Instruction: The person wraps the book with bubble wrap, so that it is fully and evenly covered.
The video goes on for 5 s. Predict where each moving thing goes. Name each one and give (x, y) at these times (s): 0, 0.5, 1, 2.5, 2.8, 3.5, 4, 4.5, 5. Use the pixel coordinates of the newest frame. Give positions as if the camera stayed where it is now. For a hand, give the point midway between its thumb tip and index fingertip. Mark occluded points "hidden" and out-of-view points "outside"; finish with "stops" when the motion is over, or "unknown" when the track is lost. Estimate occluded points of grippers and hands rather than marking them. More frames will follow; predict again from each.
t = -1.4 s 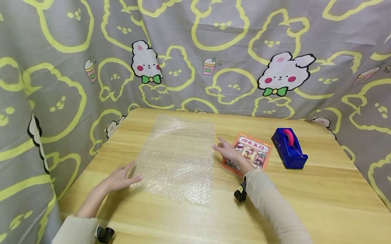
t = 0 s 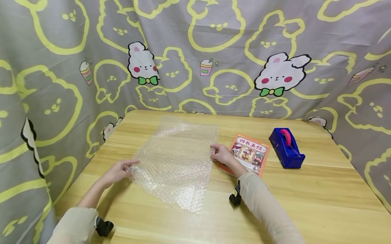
left hand: (135, 169) (135, 166) (136, 166) (136, 168) (137, 166) (175, 151) (192, 153) (206, 154) (216, 154)
right hand: (210, 152) (211, 154) (212, 157) (212, 159) (214, 156) (225, 155) (231, 156) (236, 158) (243, 160)

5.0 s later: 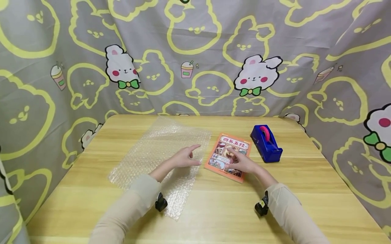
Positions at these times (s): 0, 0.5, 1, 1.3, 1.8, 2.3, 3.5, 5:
orange illustrated book: (228, 157) (228, 157) (229, 157) (230, 157) (230, 158) (233, 156) (219, 154) (188, 155)
left hand: (201, 154) (211, 157) (217, 158) (221, 159) (224, 157) (224, 155) (208, 151) (174, 157)
right hand: (227, 158) (234, 158) (240, 159) (240, 159) (241, 159) (243, 158) (233, 153) (206, 152)

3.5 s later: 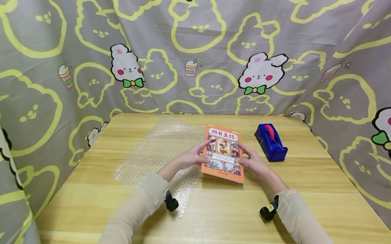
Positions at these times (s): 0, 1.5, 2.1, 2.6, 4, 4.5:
orange illustrated book: (223, 152) (193, 153) (181, 153) (176, 152) (169, 153) (171, 153)
left hand: (212, 150) (179, 156) (167, 157) (160, 157) (154, 157) (157, 158)
right hand: (237, 152) (210, 151) (198, 150) (192, 148) (185, 148) (186, 150)

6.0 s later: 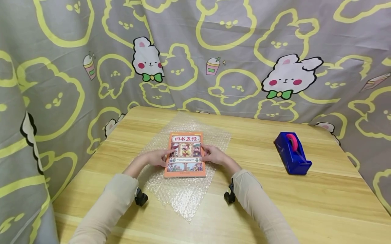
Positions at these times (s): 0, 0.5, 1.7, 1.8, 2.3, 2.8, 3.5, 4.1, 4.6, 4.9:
clear bubble wrap sheet: (181, 160) (181, 160) (181, 160) (181, 160) (182, 154) stops
right hand: (200, 152) (200, 152) (208, 203) (207, 207) (198, 195) (193, 178) (189, 166) (188, 161) stops

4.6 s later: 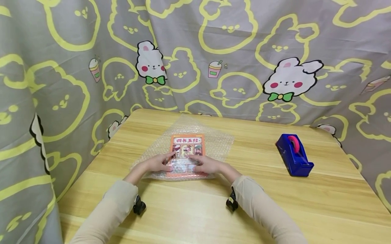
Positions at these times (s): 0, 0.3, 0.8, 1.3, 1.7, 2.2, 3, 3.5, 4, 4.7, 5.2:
right hand: (189, 163) (191, 162) (190, 160) (190, 157) (190, 153) (202, 134) (207, 126) (204, 121) (206, 120) (198, 126) (187, 121)

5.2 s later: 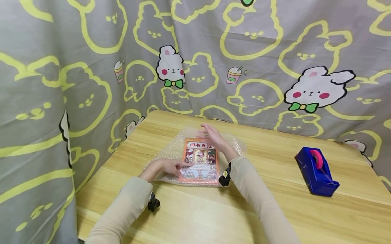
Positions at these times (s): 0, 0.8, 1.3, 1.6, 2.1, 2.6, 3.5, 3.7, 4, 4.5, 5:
right hand: (203, 125) (196, 153) (199, 149) (212, 140) (226, 136) (249, 139) (230, 146) (226, 146) (215, 148) (207, 154) (207, 153)

